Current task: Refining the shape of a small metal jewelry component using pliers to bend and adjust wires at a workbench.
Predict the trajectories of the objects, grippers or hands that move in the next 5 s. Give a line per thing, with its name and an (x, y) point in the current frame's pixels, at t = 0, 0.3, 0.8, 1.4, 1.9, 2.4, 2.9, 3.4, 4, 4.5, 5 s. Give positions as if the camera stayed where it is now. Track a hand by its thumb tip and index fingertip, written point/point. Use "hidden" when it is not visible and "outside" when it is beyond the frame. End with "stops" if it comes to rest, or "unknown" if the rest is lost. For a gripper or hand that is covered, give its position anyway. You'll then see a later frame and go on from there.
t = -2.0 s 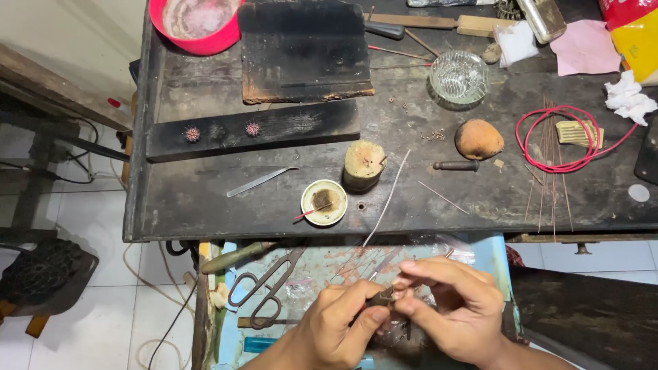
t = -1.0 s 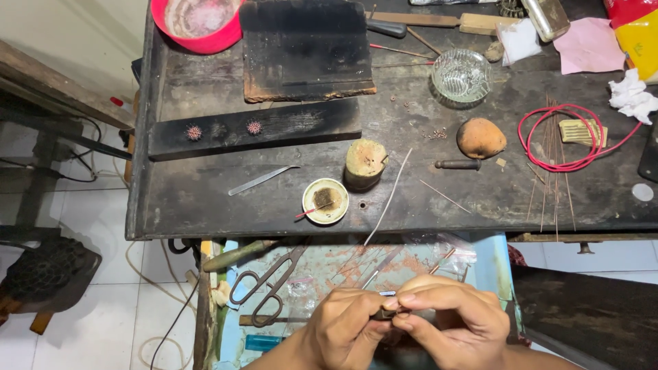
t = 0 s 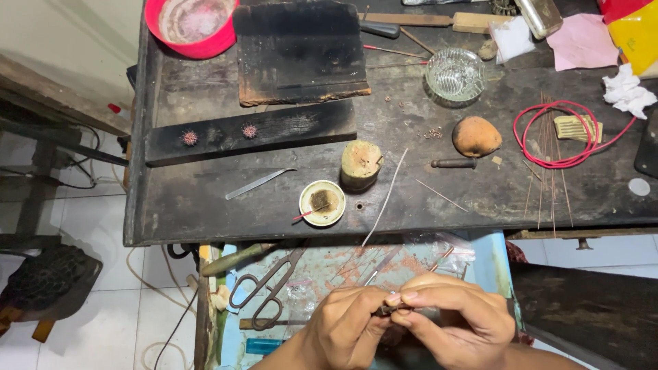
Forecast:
red-handled pliers: (381, 310) (379, 309) (379, 315) (377, 322) (370, 314) (366, 308) (369, 312) (370, 260) (362, 239) (361, 267) (363, 270)
small copper wire ring: (400, 307) (399, 306) (395, 314) (389, 324) (382, 319) (379, 314) (377, 321) (377, 255) (369, 234) (369, 266) (368, 270)
left hand: (384, 318)/(394, 303) (387, 314)/(392, 300) (383, 314)/(391, 303) (384, 315)/(391, 303) (385, 310)/(383, 294) (383, 310)/(372, 298) (386, 313)/(366, 306) (372, 263)/(382, 253) (367, 250)/(376, 231) (372, 258)/(376, 249) (370, 274)/(373, 260)
right hand: (396, 316)/(408, 297) (391, 314)/(406, 297) (387, 323)/(401, 302) (386, 331)/(396, 313) (381, 326)/(385, 309) (377, 319)/(381, 302) (376, 323)/(379, 312) (385, 260)/(395, 244) (378, 236)/(382, 223) (372, 272)/(377, 255) (372, 280)/(374, 261)

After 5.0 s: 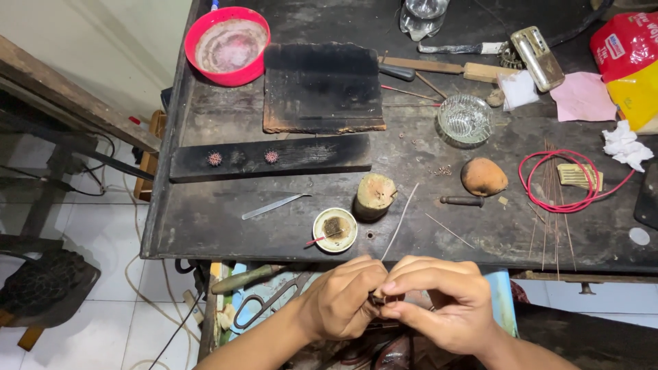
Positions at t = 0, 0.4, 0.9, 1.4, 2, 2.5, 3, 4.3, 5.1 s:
small copper wire ring: (381, 300) (392, 291) (399, 298) stops
left hand: (382, 304)/(385, 290) (385, 304)/(392, 299) (384, 310)/(365, 312) (385, 311)/(371, 312) (385, 310)/(370, 312) (384, 308)/(366, 313) (383, 308)/(387, 301) (385, 306)/(376, 311) (386, 306)/(380, 309)
right hand: (385, 310)/(387, 292) (390, 299)/(399, 284) (394, 307)/(398, 292) (397, 308)/(398, 293) (396, 308)/(402, 291) (391, 307)/(398, 292) (394, 303)/(396, 276) (395, 305)/(425, 282) (399, 307)/(427, 289)

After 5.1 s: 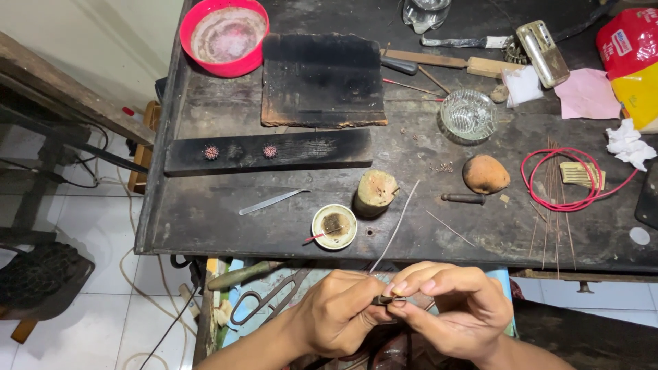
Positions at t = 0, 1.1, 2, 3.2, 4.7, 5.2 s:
small copper wire ring: (398, 299) (420, 287) (390, 303) (401, 304) (404, 307) (408, 305)
left hand: (386, 309)/(380, 310) (391, 300)/(388, 291) (385, 310)/(382, 302) (386, 314)/(360, 318) stops
right hand: (399, 309)/(429, 291) (412, 294)/(428, 284) (391, 315)/(407, 278) (397, 312)/(404, 296) (417, 301)/(412, 301) (416, 296)/(410, 299)

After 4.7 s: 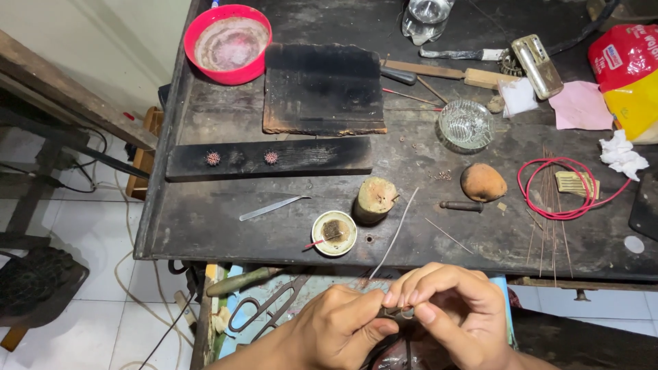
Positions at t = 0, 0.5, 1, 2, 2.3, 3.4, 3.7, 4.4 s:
red-handled pliers: (389, 312) (391, 312) (392, 312) (386, 306) (383, 313) (363, 338) stops
small copper wire ring: (406, 311) (409, 310) (410, 310) (403, 303) (407, 296) (400, 318) stops
left hand: (393, 326)/(359, 325) (393, 322)/(362, 324) (395, 324)/(362, 326) (391, 317)/(369, 321) (390, 319)/(383, 323) (380, 321)/(394, 310) stops
right hand: (419, 306)/(413, 306) (417, 301)/(411, 304) (419, 304)/(410, 304) (406, 311)/(403, 293) (418, 303)/(418, 297) (408, 314)/(409, 320) stops

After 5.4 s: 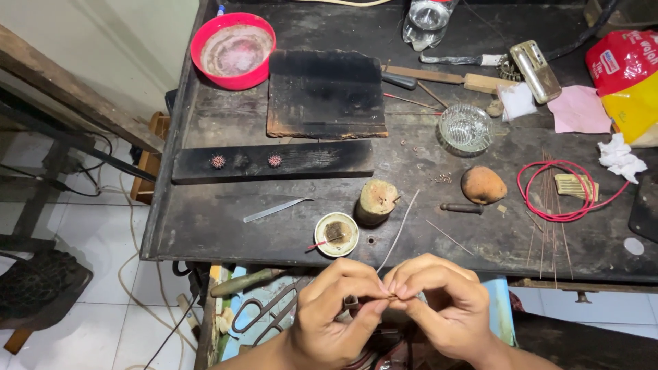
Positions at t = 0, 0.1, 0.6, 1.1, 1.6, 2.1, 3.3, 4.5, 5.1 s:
red-handled pliers: (352, 305) (353, 308) (353, 311) (350, 307) (349, 304) (349, 297) (336, 276) stops
small copper wire ring: (393, 298) (394, 299) (396, 305) (393, 298) (392, 295) (387, 287) (392, 259) (393, 261) (393, 264)
left hand: (382, 300)/(382, 290) (382, 301)/(383, 293) (380, 306)/(386, 297) (379, 299)/(384, 291) (377, 295)/(382, 287) (380, 288)/(381, 279) (368, 284)/(376, 253) (365, 283)/(372, 258) (366, 284)/(373, 260)
right hand: (394, 297)/(402, 296) (394, 295)/(402, 300) (399, 298)/(401, 302) (398, 291)/(399, 298) (396, 289)/(400, 295) (389, 284)/(395, 289) (390, 269)/(396, 248) (393, 271)/(396, 247) (393, 274)/(397, 256)

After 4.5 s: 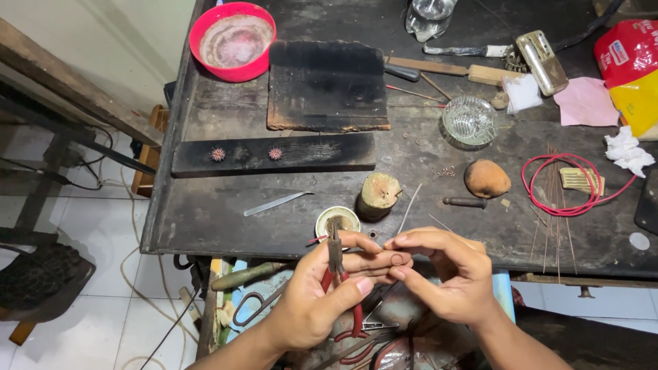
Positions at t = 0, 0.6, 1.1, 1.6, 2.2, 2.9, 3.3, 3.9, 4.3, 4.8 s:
red-handled pliers: (337, 273) (338, 273) (376, 279) (390, 290) (390, 293) (390, 300) (389, 303) stops
small copper wire ring: (397, 259) (397, 262) (410, 266) (404, 276) (401, 285) (404, 294) (401, 298) (404, 302) (406, 301) (400, 302)
left hand: (368, 280)/(376, 256) (369, 281)/(377, 257) (386, 289)/(392, 286) (392, 303)/(404, 299) (392, 306)/(399, 306) (394, 314)/(394, 317) (391, 316)/(393, 312) (393, 320)/(388, 315) (393, 319)/(386, 325) (394, 320)/(385, 315)
right hand: (396, 269)/(399, 244) (397, 271)/(401, 253) (409, 272)/(417, 262) (414, 278)/(410, 266) (412, 287)/(399, 274) (406, 300)/(411, 286) (402, 307)/(409, 289) (402, 310)/(412, 294) (406, 309)/(412, 293) (399, 312)/(406, 293)

